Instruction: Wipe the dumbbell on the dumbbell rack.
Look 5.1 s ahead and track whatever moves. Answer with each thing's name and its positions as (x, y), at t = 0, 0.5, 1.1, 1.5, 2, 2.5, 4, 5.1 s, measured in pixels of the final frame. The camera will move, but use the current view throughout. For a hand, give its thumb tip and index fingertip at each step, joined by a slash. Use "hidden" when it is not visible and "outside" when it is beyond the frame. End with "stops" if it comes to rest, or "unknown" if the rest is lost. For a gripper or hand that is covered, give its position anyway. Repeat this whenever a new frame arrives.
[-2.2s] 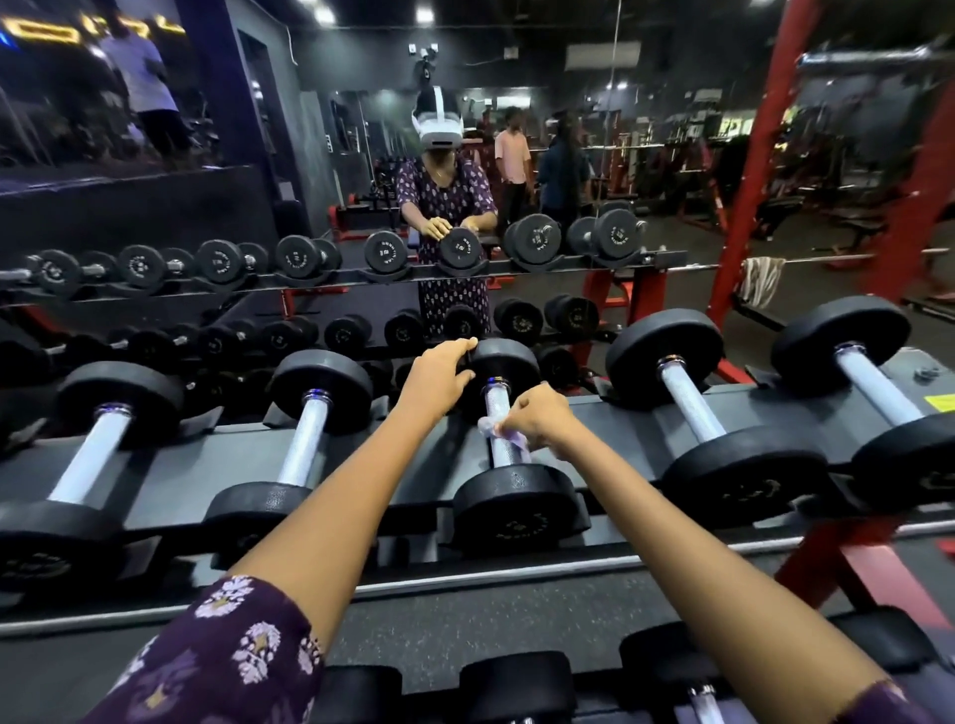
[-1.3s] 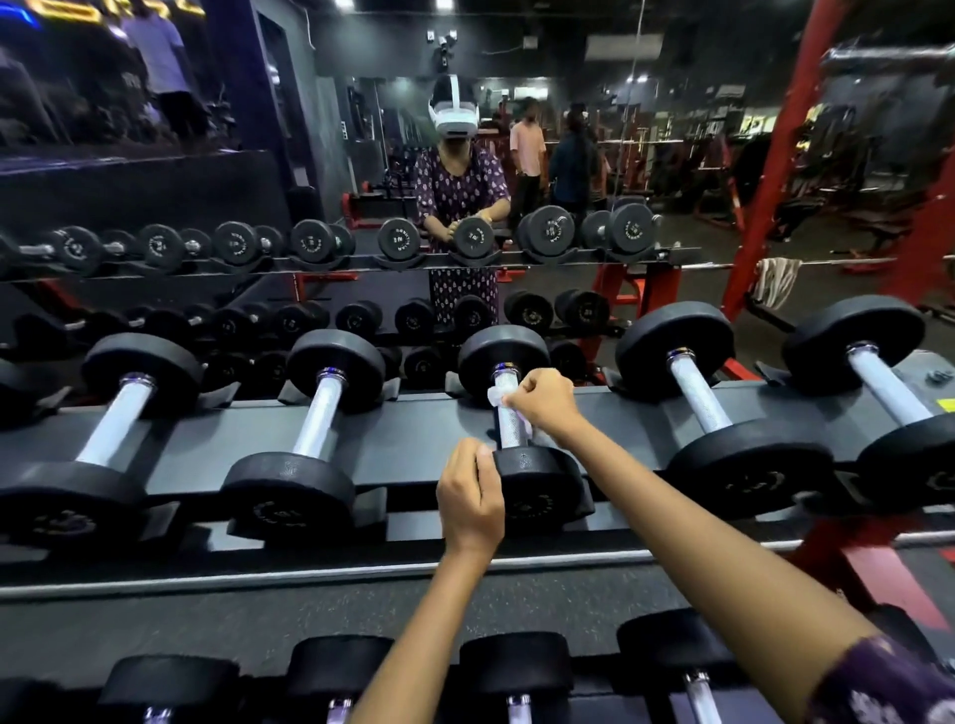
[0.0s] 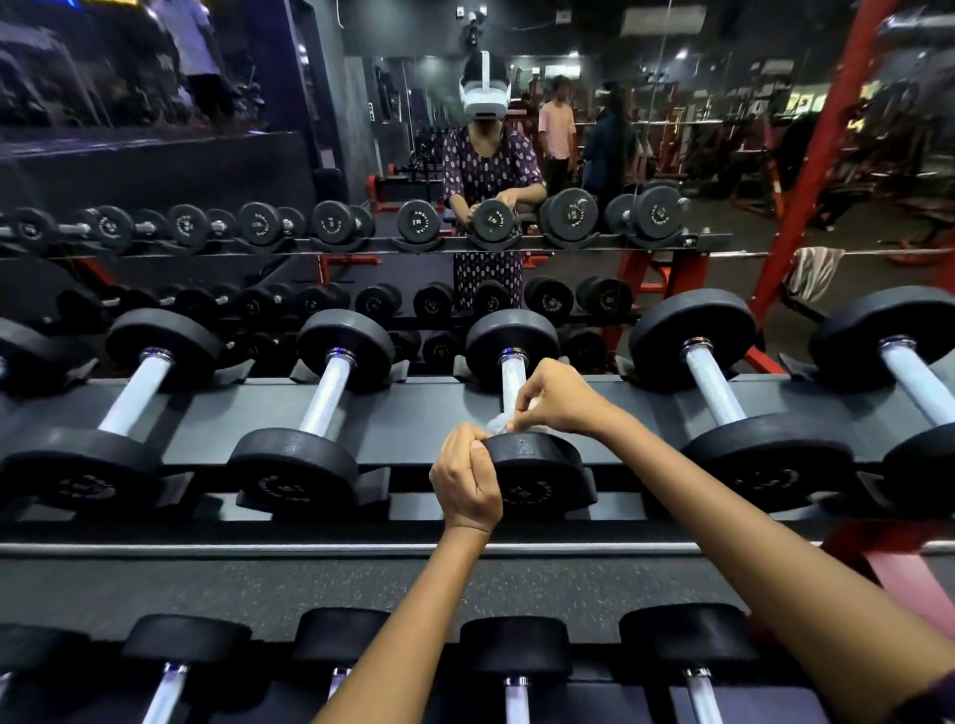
small white wipe: (503, 425) (522, 426) (496, 423) (505, 413) (501, 417) (507, 392) (497, 398) (535, 391)
left hand: (467, 436)/(484, 454) (465, 436)/(483, 454) (464, 433)/(483, 449) (551, 464)/(541, 426) (552, 458)/(538, 423) stops
right hand: (508, 428)/(516, 420) (523, 433)/(518, 432) (503, 426)/(503, 417) (514, 412)/(509, 406) (509, 417)/(509, 410) (513, 392)/(514, 383) (506, 384)/(499, 383) (524, 379)/(539, 391)

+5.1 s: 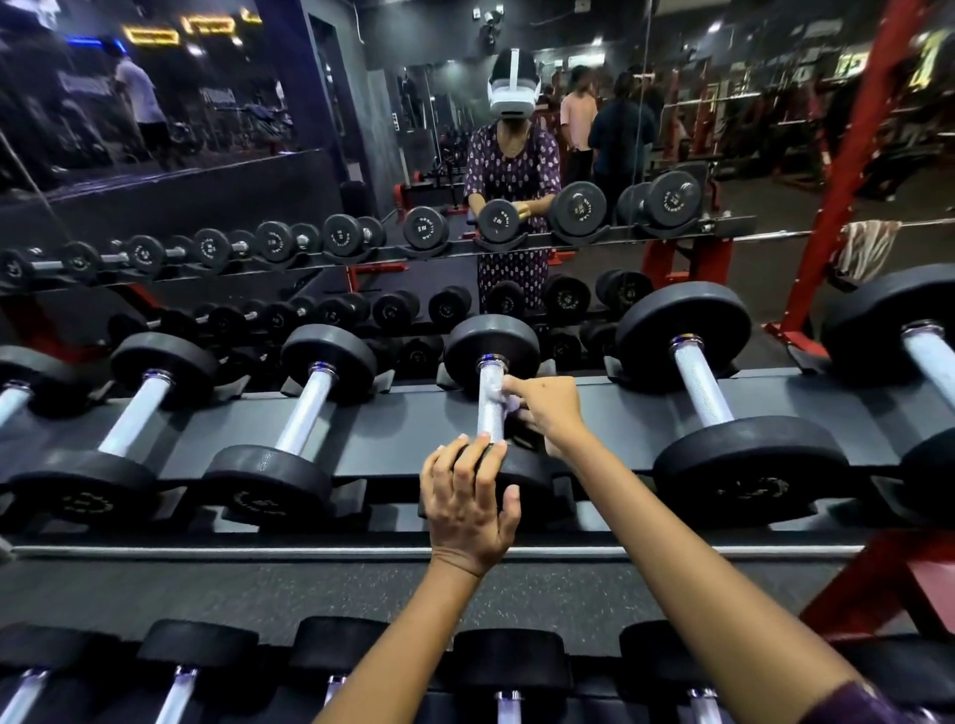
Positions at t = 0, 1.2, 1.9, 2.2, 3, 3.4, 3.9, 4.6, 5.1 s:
small white wipe: (509, 399) (497, 428) (470, 389) (473, 401) (469, 418) (487, 378) (501, 378) (476, 407) (519, 426)
right hand: (499, 386)/(510, 399) (490, 422)/(518, 423) (474, 391)/(484, 399) (470, 392)/(478, 395) (476, 415)/(474, 421) (480, 386)/(491, 404) (493, 377)/(495, 381) (505, 398)/(475, 407) (523, 422)/(516, 432)

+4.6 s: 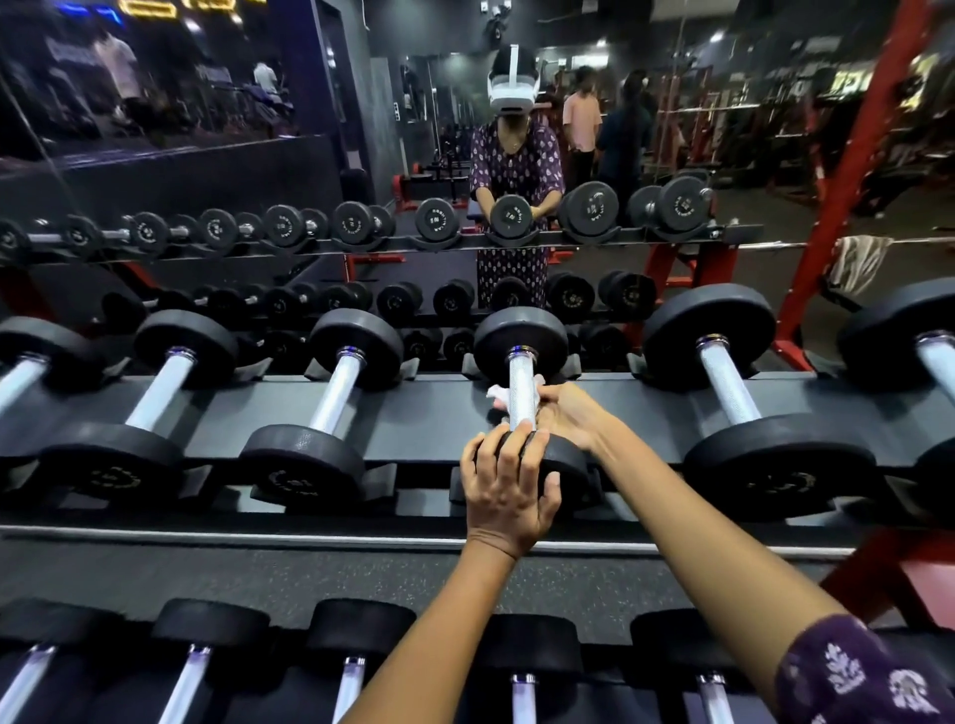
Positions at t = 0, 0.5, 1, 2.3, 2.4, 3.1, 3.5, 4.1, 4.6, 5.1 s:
small white wipe: (504, 397) (550, 417) (478, 373) (326, 373) (330, 374) (317, 405) (325, 388) (319, 404) (331, 383) (326, 385)
left hand: (551, 459)/(537, 423) (550, 471)/(539, 427) (445, 449)/(447, 408) (295, 481)/(275, 407) (308, 490)/(277, 408) (315, 478)/(309, 428) (315, 455)/(310, 423) (307, 452)/(305, 422) (313, 452)/(307, 420) (315, 452)/(307, 422)
right hand: (534, 389)/(503, 397) (552, 413)/(548, 422) (491, 343)/(495, 371) (333, 368)/(328, 365) (331, 360)/(326, 361) (309, 395)/(319, 390) (327, 384)/(330, 379) (323, 401)/(325, 395) (336, 377)/(338, 376) (335, 378)/(333, 377)

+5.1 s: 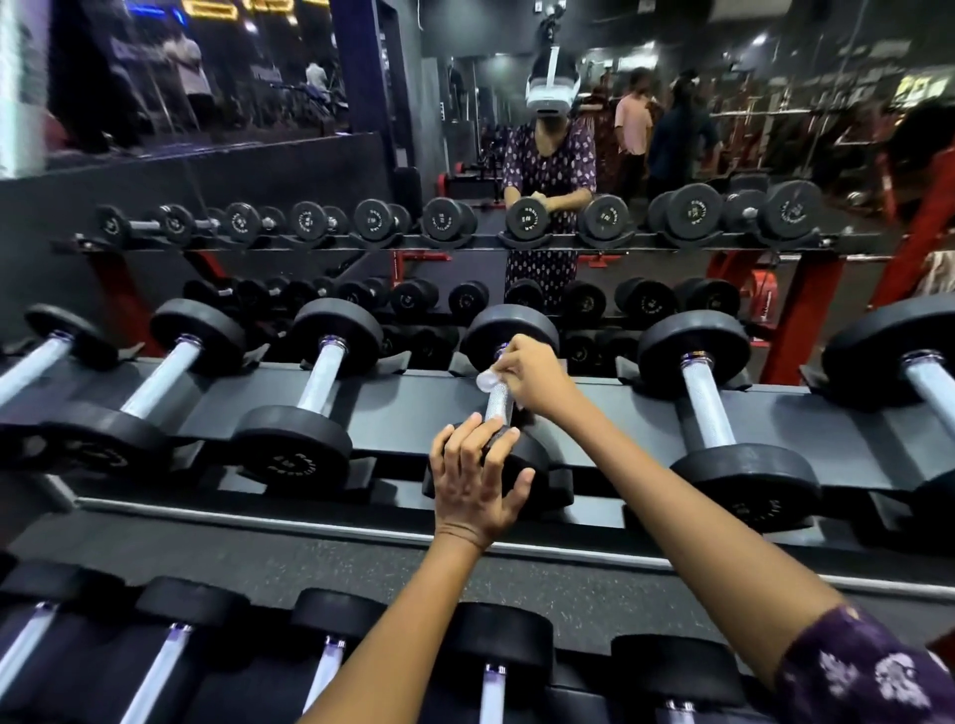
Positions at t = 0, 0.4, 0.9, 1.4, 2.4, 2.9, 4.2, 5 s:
small white wipe: (491, 382) (487, 414) (496, 406) (491, 415) (503, 389) (514, 369) (522, 370) (501, 405)
right hand: (503, 376)/(496, 375) (500, 412)/(493, 407) (499, 402)/(494, 395) (504, 413)/(494, 408) (512, 384)/(510, 380) (510, 372)/(521, 377) (527, 363)/(514, 369) (522, 394)/(514, 399)

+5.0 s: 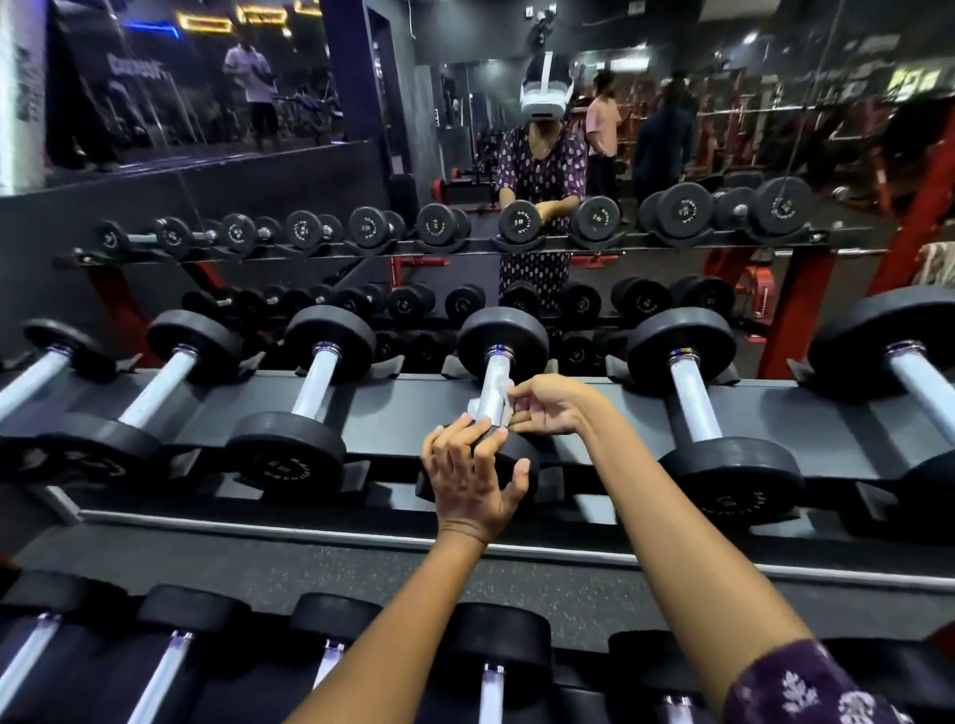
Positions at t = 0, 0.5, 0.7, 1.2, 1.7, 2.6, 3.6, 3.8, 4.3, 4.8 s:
small white wipe: (492, 406) (500, 401) (498, 413) (485, 408) (497, 370) (476, 396) (475, 387) (472, 403) (471, 412) (475, 412)
right hand: (513, 394)/(505, 400) (509, 402)/(503, 403) (502, 422)/(507, 423) (478, 405)/(515, 406) (509, 377)/(504, 380) (484, 404)/(479, 405) (490, 388)/(485, 389) (474, 399)/(489, 402) (483, 417)/(456, 404) (487, 426)/(471, 425)

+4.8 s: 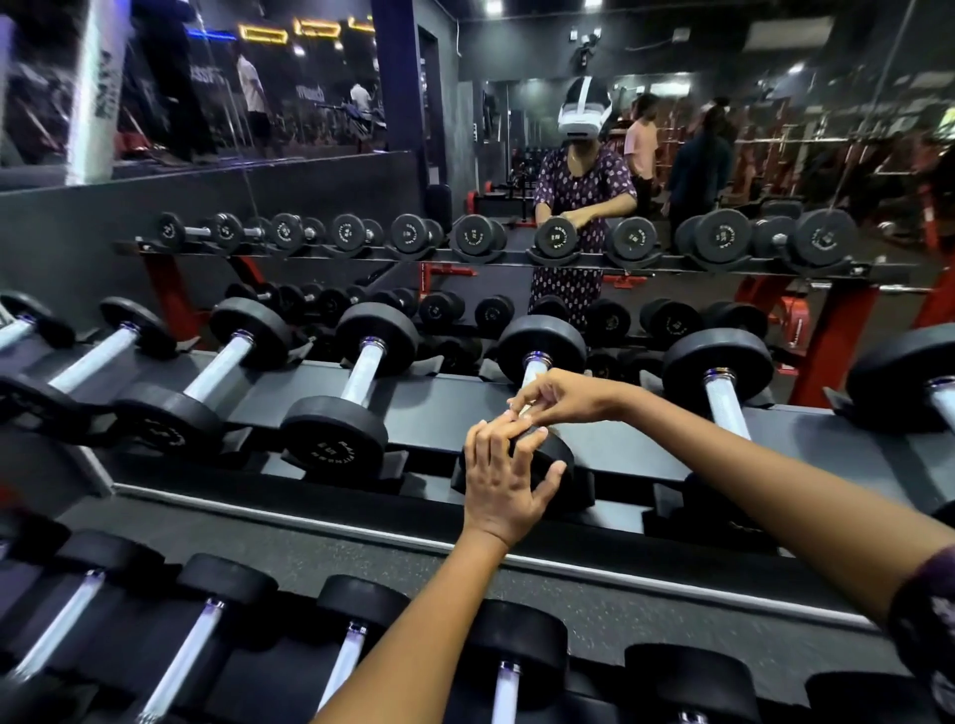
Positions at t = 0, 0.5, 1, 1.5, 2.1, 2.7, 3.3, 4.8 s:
small white wipe: (515, 412) (510, 418) (521, 415) (508, 413) (516, 385) (520, 404) (517, 394) (534, 406)
right hand: (525, 427)/(510, 424) (523, 423)/(516, 432) (525, 420)/(516, 425) (514, 406)/(512, 412) (532, 390)/(514, 388) (555, 405)/(518, 397) (536, 430)/(524, 431) (539, 406)/(535, 403)

